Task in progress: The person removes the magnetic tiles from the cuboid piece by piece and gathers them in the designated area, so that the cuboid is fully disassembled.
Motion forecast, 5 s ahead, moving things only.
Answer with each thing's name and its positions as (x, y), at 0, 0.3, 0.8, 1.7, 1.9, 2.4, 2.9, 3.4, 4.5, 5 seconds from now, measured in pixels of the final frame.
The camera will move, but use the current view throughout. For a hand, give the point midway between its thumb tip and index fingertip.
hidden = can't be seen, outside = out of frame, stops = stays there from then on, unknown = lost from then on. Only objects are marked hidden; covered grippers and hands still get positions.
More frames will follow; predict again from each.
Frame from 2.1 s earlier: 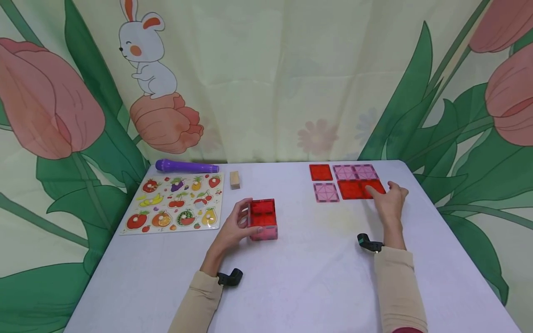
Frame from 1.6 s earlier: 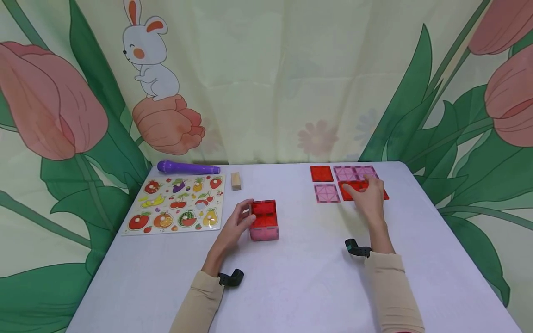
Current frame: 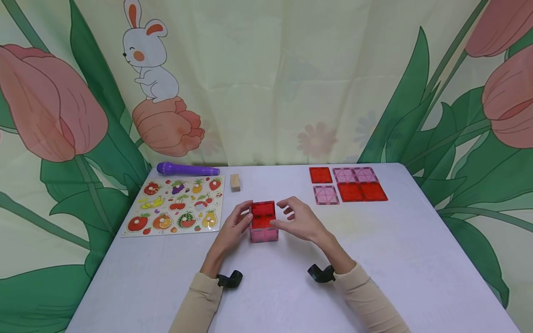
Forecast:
pink square magnetic tile: (264, 236) (264, 236) (263, 236) (270, 238) (276, 232) (296, 219) (315, 217) (328, 219) stops
right hand: (277, 215) (273, 224) (274, 234) (277, 234) (283, 228) (303, 212) (323, 207) (334, 209) (338, 211) (336, 205)

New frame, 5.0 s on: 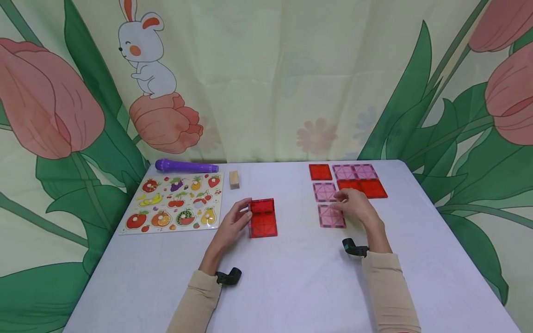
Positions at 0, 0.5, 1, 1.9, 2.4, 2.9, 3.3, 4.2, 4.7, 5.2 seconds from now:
red square magnetic tile: (262, 205) (262, 205) (262, 205) (262, 207) (262, 204) (267, 197) (281, 194) (327, 195) (354, 201) (362, 213)
right hand: (336, 202) (306, 197) (282, 200) (271, 206) (272, 203) (276, 198) (290, 195) (338, 192) (367, 197) (375, 207)

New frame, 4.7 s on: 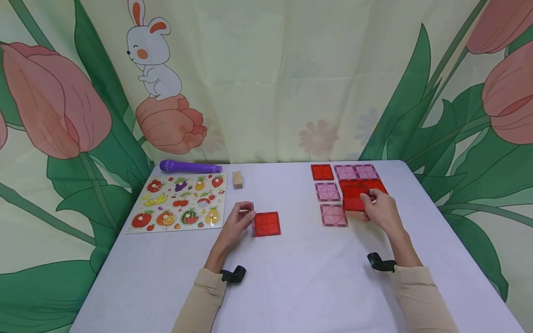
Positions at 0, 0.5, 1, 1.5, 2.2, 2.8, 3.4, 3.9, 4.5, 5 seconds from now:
red square magnetic tile: (356, 199) (363, 211) stops
red square magnetic tile: (267, 224) (267, 224) (267, 224) (267, 224) (267, 224) (267, 224) (275, 222) (283, 220) (284, 222) (289, 217)
left hand: (256, 208) (257, 209) (256, 208) (256, 208) (255, 207) (246, 209) (249, 212) (253, 216) stops
right hand: (368, 196) (376, 205) (374, 212) (373, 215) (364, 200) (333, 196) (309, 208) (296, 218) (294, 220) (301, 214)

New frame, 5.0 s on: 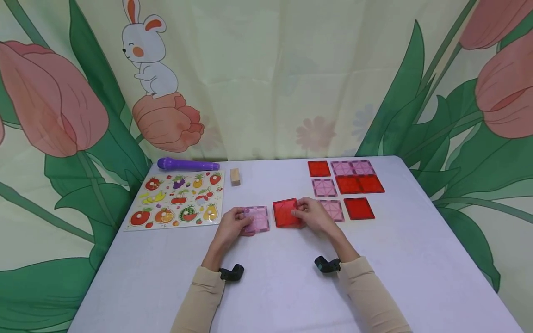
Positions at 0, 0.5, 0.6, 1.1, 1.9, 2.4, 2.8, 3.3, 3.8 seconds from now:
pink square magnetic tile: (256, 219) (272, 221) (277, 222) (294, 229) (321, 236) (333, 239) (337, 239) stops
red square magnetic tile: (286, 213) (311, 200) (319, 197) (354, 192) (388, 202) (388, 204) (386, 205) stops
left hand: (253, 215) (266, 216) (270, 217) (289, 224) (314, 229) (329, 233) (336, 239) (338, 241) (336, 236)
right hand: (298, 210) (323, 195) (331, 192) (369, 186) (405, 195) (404, 199) (396, 203) (394, 204) (390, 197)

